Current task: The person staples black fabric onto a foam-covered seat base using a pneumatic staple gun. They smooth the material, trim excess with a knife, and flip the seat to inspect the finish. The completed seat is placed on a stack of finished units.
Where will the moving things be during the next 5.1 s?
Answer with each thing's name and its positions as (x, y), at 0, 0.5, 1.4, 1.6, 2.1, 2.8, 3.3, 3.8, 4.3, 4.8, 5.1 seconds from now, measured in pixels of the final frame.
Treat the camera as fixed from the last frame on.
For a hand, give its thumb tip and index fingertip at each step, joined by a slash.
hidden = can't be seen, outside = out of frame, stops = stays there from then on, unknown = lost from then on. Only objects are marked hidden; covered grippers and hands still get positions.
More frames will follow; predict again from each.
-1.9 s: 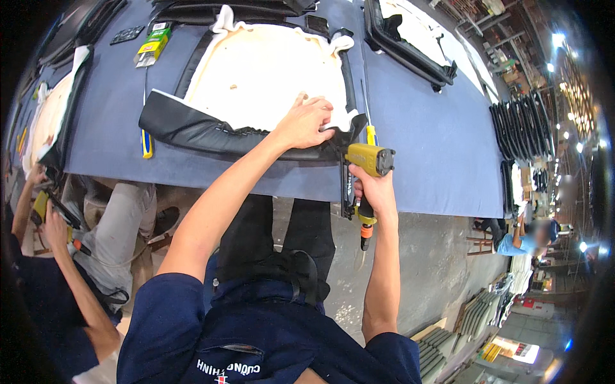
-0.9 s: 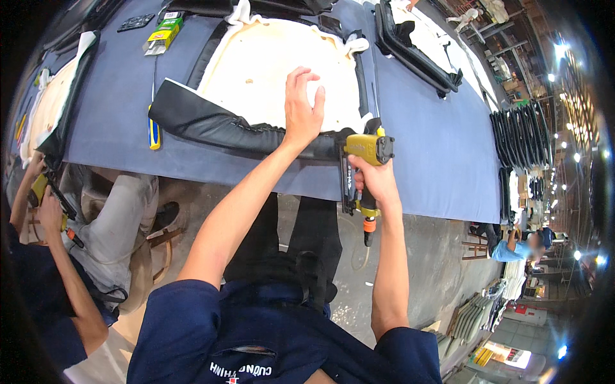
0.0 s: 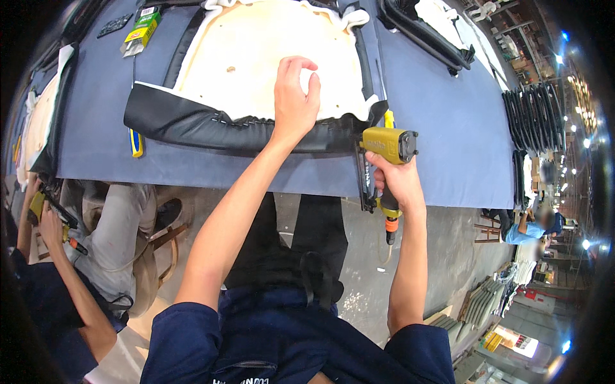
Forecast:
yellow pneumatic staple gun: (386, 161) (401, 177) (404, 166) (434, 150) (442, 152) stops
wooden seat base with foam and black cover: (264, 69) (275, 65) (274, 68) (282, 67) (282, 67) (282, 67) (281, 65) (292, 97) (270, 123) (267, 88) (263, 90)
long yellow and blue screwdriver: (388, 113) (388, 113) (388, 113) (388, 113) (394, 113) (434, 146) stops
left hand: (315, 75)/(313, 69) (332, 84)/(324, 85) (327, 109)/(325, 90) (314, 149)/(326, 115) (298, 163)/(315, 133) (257, 120)/(264, 99) (173, 97)/(155, 100) (233, 213)/(225, 220) (300, 245)/(298, 215) (298, 208)/(302, 164) (326, 207)/(318, 185)
right hand: (368, 154)/(373, 155) (384, 166)/(389, 164) (389, 161)/(391, 151) (426, 148)/(438, 144) (371, 123)/(377, 108) (377, 129)/(382, 119) (370, 120)/(371, 123) (444, 90)/(437, 83) (349, 103)/(347, 95) (345, 110)/(343, 103) (346, 112)/(345, 105)

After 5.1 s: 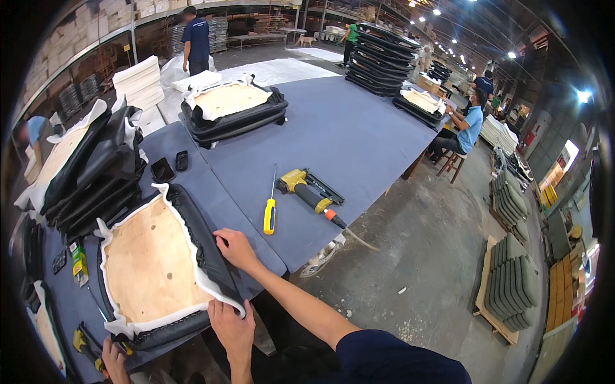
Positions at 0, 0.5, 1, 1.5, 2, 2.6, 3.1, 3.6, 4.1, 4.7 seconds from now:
yellow pneumatic staple gun: (308, 191) (308, 191) (308, 191) (308, 191) (308, 191) (316, 189) (327, 258) (294, 272) (290, 267) (295, 274)
wooden seat base with foam and black cover: (159, 267) (162, 266) (164, 254) (159, 256) (154, 262) (160, 259) (169, 258) (177, 264) (170, 260) (154, 268)
left hand: (250, 307)/(231, 299) (230, 299)/(218, 298) (232, 274)/(221, 266) (226, 269)/(218, 263) (225, 266)/(222, 269) (227, 264)/(223, 267) (246, 265)/(237, 266) (253, 266)/(242, 255) (197, 291)/(184, 282) (206, 275)/(180, 266)
right hand: (218, 238)/(215, 233) (216, 236)/(213, 231) (231, 253)/(210, 262) (235, 252)/(217, 261) (254, 261)/(254, 272) (305, 201)/(306, 182) (319, 262)/(320, 255) (290, 289)/(289, 267) (287, 283)/(294, 266) (293, 289)/(300, 271)

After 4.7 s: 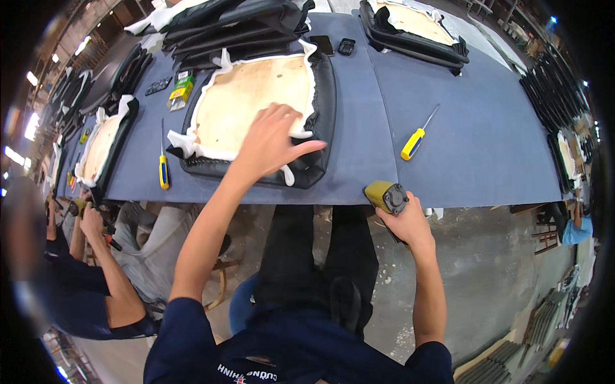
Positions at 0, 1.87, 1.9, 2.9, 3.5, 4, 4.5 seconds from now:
yellow pneumatic staple gun: (388, 199) (333, 165) (332, 164) (416, 157) (458, 157) stops
wooden seat base with foam and black cover: (258, 113) (239, 136) (237, 137) (231, 126) (257, 114) (271, 111) (249, 120)
long yellow and blue screwdriver: (420, 133) (420, 133) (420, 133) (420, 133) (415, 130) (384, 215) (368, 246)
left hand: (309, 145)/(287, 123) (286, 160)/(279, 163) (285, 160)/(279, 163) (273, 175)/(265, 164) (264, 168)/(259, 163) (294, 157)/(285, 151) (311, 157)/(313, 138)
right hand: (377, 211)/(393, 200) (321, 174)/(324, 160) (320, 174)/(323, 161) (402, 164)/(411, 150) (396, 146)/(411, 131) (369, 238)/(380, 212) (377, 270)/(383, 252)

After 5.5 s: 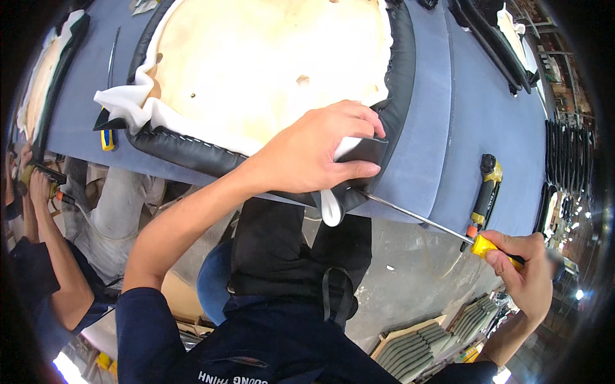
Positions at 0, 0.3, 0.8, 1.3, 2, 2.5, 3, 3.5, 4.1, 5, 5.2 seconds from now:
wooden seat base with foam and black cover: (274, 72) (279, 75) (267, 71) (268, 70) (271, 83) (271, 75) (281, 76) (278, 82) (272, 70) (270, 59) (272, 68)
long yellow and blue screwdriver: (476, 243) (423, 257) (393, 261) (377, 269) (442, 286) (391, 261) (387, 299) (359, 299) (359, 289) (409, 286) (408, 291)
left hand: (369, 173)/(363, 150) (369, 177)/(363, 159) (375, 160)/(376, 127) (375, 158)/(378, 128) (374, 224)/(378, 198) (373, 223)/(381, 199) (363, 225)/(381, 213) (361, 230)/(378, 217) (355, 220)/(372, 207) (353, 217)/(374, 202) (357, 220)/(379, 205)
right hand: (486, 259)/(488, 238) (427, 270)/(427, 258) (397, 264)/(402, 253) (381, 270)/(372, 268) (436, 289)/(425, 267) (392, 269)/(399, 242) (386, 310)/(391, 293) (360, 315)/(357, 295) (341, 293)/(348, 261) (404, 268)/(396, 263) (426, 276)/(410, 261)

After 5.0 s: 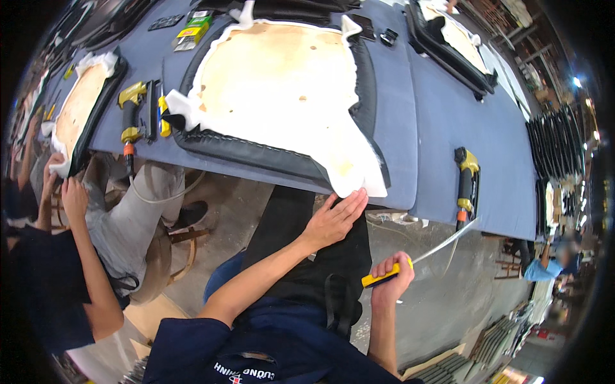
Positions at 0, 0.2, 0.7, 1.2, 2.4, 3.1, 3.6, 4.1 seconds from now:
wooden seat base with foam and black cover: (279, 94) (280, 100) (282, 100) (286, 95) (293, 93) (297, 86) (295, 82) (287, 84)
long yellow and blue screwdriver: (408, 264) (406, 256) (453, 140) (385, 161) (424, 136) (425, 137) (429, 137) (424, 132)
left hand: (350, 220)/(365, 199) (353, 219)/(369, 200) (355, 217)/(372, 201) (356, 219)/(373, 204) (363, 183)/(355, 164) (363, 168)/(347, 170) (359, 169)/(339, 139) (360, 176)/(356, 150)
right hand: (402, 256)/(394, 252) (421, 247)/(403, 238) (394, 132)/(399, 123) (374, 152)/(379, 142) (424, 152)/(433, 132) (427, 156)/(426, 145) (431, 153)/(432, 147) (426, 152)/(425, 145)

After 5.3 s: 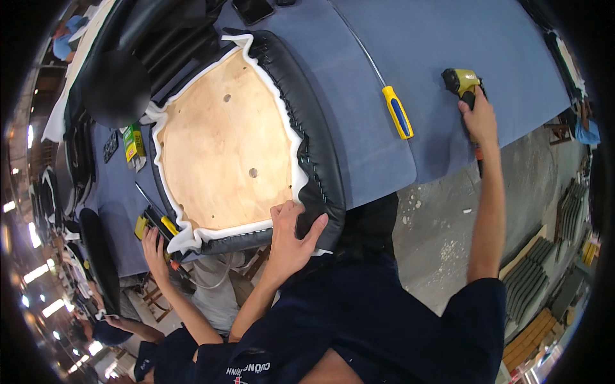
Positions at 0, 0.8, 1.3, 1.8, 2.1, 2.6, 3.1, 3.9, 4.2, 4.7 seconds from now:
yellow pneumatic staple gun: (468, 96) (384, 246) (376, 243) (368, 227) (394, 234) (423, 248) (429, 262) (394, 240) (384, 235) (377, 228)
wooden seat base with foam and black cover: (240, 149) (248, 136) (245, 137) (241, 140) (243, 147) (260, 163) (271, 168) (259, 160) (250, 161) (250, 171)
left hand: (326, 219)/(310, 212) (312, 214)/(310, 219) (314, 212)/(311, 213) (316, 207)/(310, 212) (311, 220)/(283, 198) (331, 229)/(291, 201) (337, 190)/(303, 180) (336, 213)/(310, 213) (321, 199)/(310, 198) (322, 198)/(310, 200)
right hand: (466, 102)/(478, 85) (383, 261)/(378, 221) (377, 240)/(367, 212) (368, 234)/(363, 208) (385, 246)/(386, 219) (408, 260)/(423, 243) (420, 268)/(426, 257) (389, 250)/(391, 227) (377, 245)/(380, 219) (370, 237)/(369, 214)

